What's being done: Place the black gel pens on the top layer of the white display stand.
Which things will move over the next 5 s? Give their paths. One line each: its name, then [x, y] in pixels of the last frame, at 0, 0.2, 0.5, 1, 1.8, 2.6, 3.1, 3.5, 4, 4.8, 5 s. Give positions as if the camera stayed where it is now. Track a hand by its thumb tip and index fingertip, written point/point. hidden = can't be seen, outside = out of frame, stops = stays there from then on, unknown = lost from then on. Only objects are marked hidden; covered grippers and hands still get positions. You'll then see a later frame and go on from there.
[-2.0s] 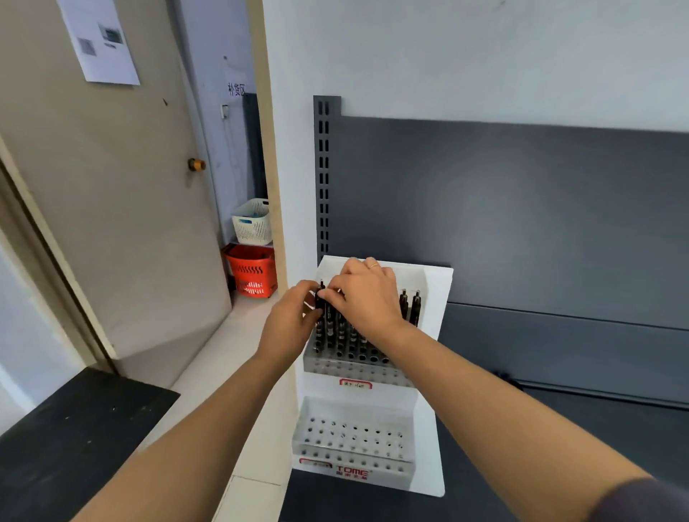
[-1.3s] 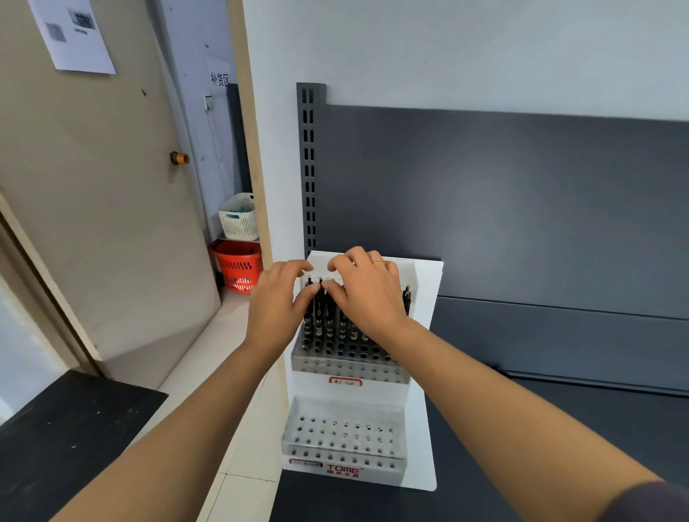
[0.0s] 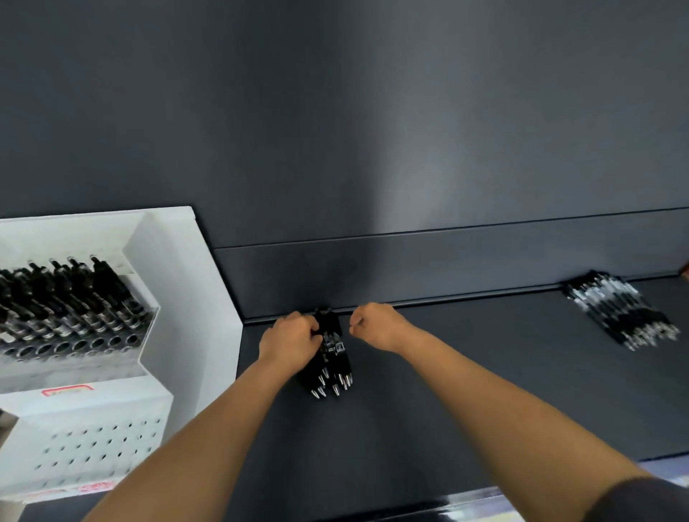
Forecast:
black gel pen: hidden hidden hidden [336, 331] [224, 378] [52, 307] [77, 322] [76, 328] [82, 323] hidden hidden
black gel pen: hidden hidden [342, 352] [365, 332] [270, 385] [85, 299] [103, 315] [112, 319] [107, 318] hidden hidden
left hand: [318, 331]/[317, 322] [323, 327]/[312, 314] [324, 316]/[311, 316] [340, 304]/[332, 295] [221, 318]/[225, 301] [43, 267]/[27, 250] [62, 290]/[73, 280] [67, 289]/[84, 276] [68, 276]/[80, 282] [258, 286]/[264, 282] [305, 302]/[307, 297]
right hand: [352, 326]/[353, 329] [343, 325]/[349, 332] [332, 324]/[339, 323] [350, 309]/[349, 313] [234, 325]/[240, 330] [72, 242]/[89, 260] [80, 275]/[94, 276] [103, 275]/[100, 275] [98, 276]/[96, 272] [287, 296]/[285, 296] [334, 312]/[327, 315]

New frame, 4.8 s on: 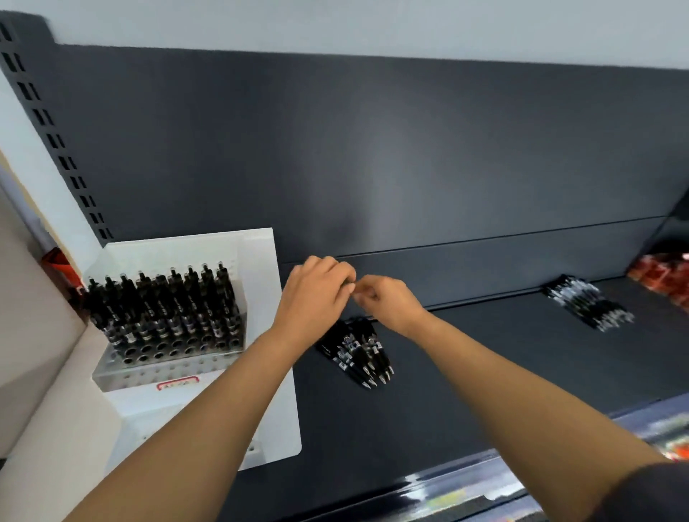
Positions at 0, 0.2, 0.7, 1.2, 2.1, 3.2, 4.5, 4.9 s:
black gel pen: hidden hidden hidden hidden [382, 364] [372, 315] [174, 308] [182, 321]
black gel pen: hidden hidden hidden [388, 351] [412, 340] [397, 323] [200, 311] [201, 316]
left hand: [349, 281]/[351, 278] [369, 299]/[368, 296] [368, 330]/[366, 330] [363, 327]/[359, 322] [386, 336]/[373, 337] [373, 306]/[373, 287] [177, 286]/[169, 259] [170, 282]/[177, 280]
right hand: [357, 294]/[352, 295] [389, 308]/[381, 312] [394, 326]/[395, 332] [378, 332]/[381, 328] [405, 329]/[413, 326] [400, 287]/[393, 301] [185, 277]/[192, 273] [192, 281]/[200, 280]

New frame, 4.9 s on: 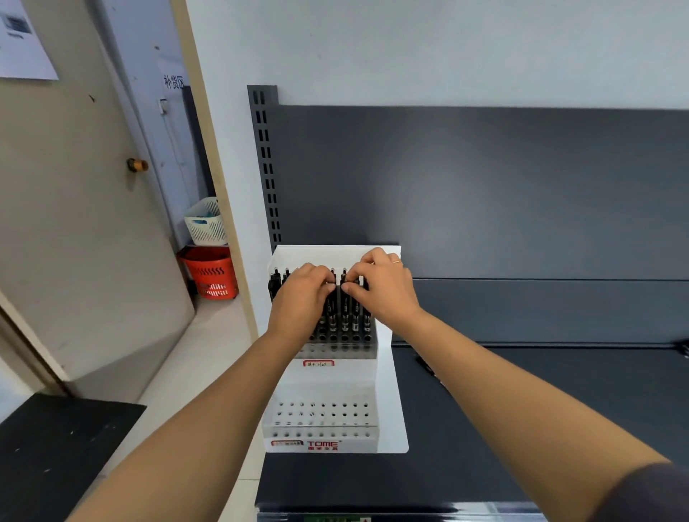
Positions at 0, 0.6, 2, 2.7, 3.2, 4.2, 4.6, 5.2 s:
black gel pen: hidden hidden hidden [458, 359] [482, 317] [378, 328] [310, 286] [307, 297]
black gel pen: hidden hidden hidden [488, 371] [509, 351] [404, 328] [336, 294] [318, 297]
left hand: [328, 280]/[331, 279] [390, 274]/[392, 273] [458, 358]/[441, 350] [459, 342]/[451, 352] [482, 314]/[484, 315] [377, 299]/[370, 268] [308, 268]/[308, 232] [308, 280]/[312, 250]
right hand: [342, 281]/[346, 282] [397, 280]/[398, 277] [464, 356]/[456, 354] [483, 359]/[479, 335] [502, 322]/[501, 315] [406, 284]/[400, 281] [331, 261]/[330, 257] [314, 267]/[314, 257]

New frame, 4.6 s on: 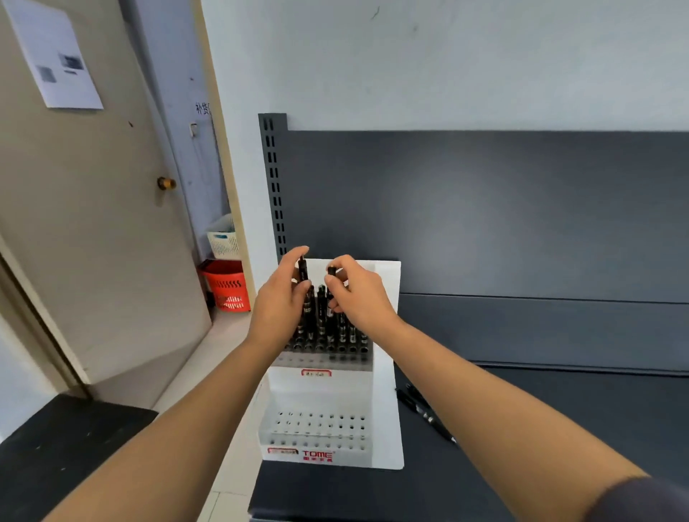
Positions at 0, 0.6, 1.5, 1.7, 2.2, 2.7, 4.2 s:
black gel pen: [306, 296] [304, 307] [306, 315] [304, 323] hidden hidden hidden
black gel pen: [331, 305] [314, 307] [317, 319] [315, 323] hidden hidden hidden
left hand: [305, 279]/[306, 245] [306, 290]/[310, 263] [307, 297]/[310, 280] [306, 289]/[310, 286] [401, 287]/[405, 286] [475, 350]/[474, 344] [476, 364]/[475, 338]
right hand: [326, 273]/[326, 270] [311, 278]/[312, 269] [315, 291]/[318, 285] [314, 291]/[315, 289] [411, 291]/[411, 288] [502, 352]/[493, 351] [493, 370]/[482, 348]

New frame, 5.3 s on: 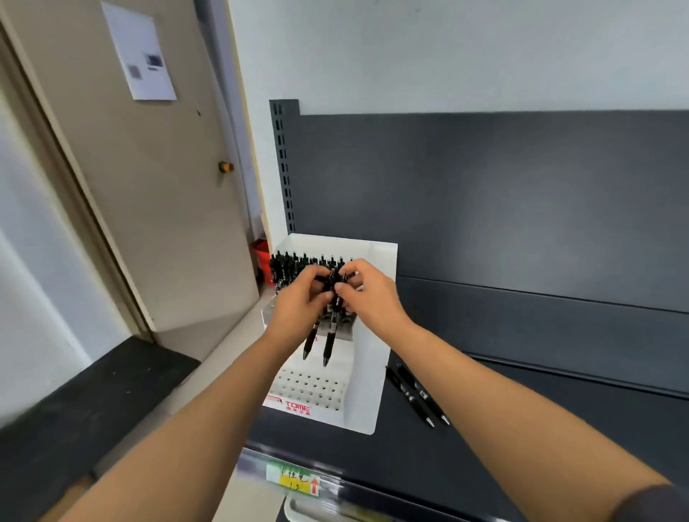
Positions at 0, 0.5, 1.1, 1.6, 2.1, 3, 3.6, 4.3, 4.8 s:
black gel pen: [315, 321] [269, 261] [276, 278] [276, 286] [274, 285] hidden hidden hidden hidden
black gel pen: [333, 321] [283, 269] [277, 273] [280, 285] [279, 284] hidden hidden hidden hidden
black gel pen: hidden hidden hidden hidden hidden [436, 379] [436, 379] [434, 384] [451, 354]
black gel pen: hidden hidden hidden hidden hidden [442, 375] [442, 375] [448, 363] [474, 355]
left hand: [329, 293]/[329, 272] [269, 247]/[273, 224] [276, 267]/[283, 244] [277, 264]/[282, 255] [277, 261]/[281, 252] [451, 319]/[452, 315] [421, 357]/[418, 348] [426, 357]/[417, 351] [448, 331]/[455, 323]
right hand: [337, 285]/[337, 275] [283, 247]/[285, 238] [280, 248]/[284, 239] [284, 255]/[287, 255] [283, 258]/[287, 254] [471, 327]/[467, 323] [446, 355]/[444, 353] [439, 353]/[443, 349] [463, 333]/[453, 330]

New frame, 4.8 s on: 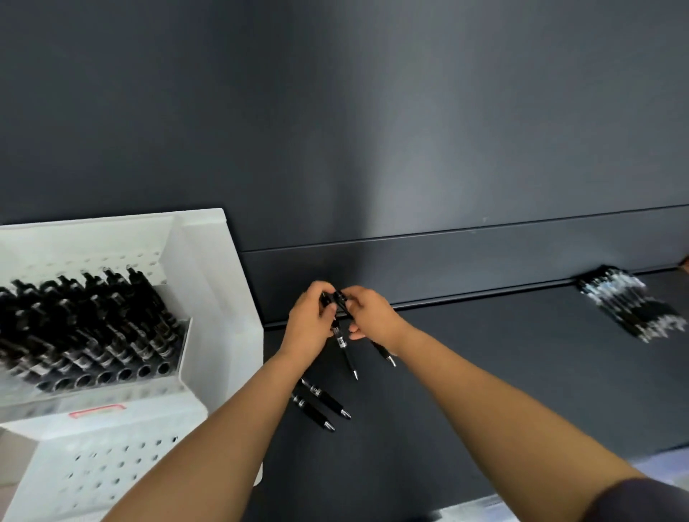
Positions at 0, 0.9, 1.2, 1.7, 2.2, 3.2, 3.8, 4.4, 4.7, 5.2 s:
black gel pen: [340, 338] [141, 518] outside outside outside outside hidden hidden hidden hidden
black gel pen: [366, 328] [230, 464] [15, 495] outside outside outside hidden hidden hidden hidden
left hand: [330, 305]/[337, 292] [146, 413]/[130, 392] outside outside outside outside outside [273, 366]/[281, 349] [275, 397]/[275, 387] [281, 378]/[269, 364]
right hand: [348, 301]/[336, 297] [203, 393]/[184, 356] outside outside outside outside outside [330, 338]/[324, 324] [333, 362]/[325, 349] [297, 379]/[301, 355]

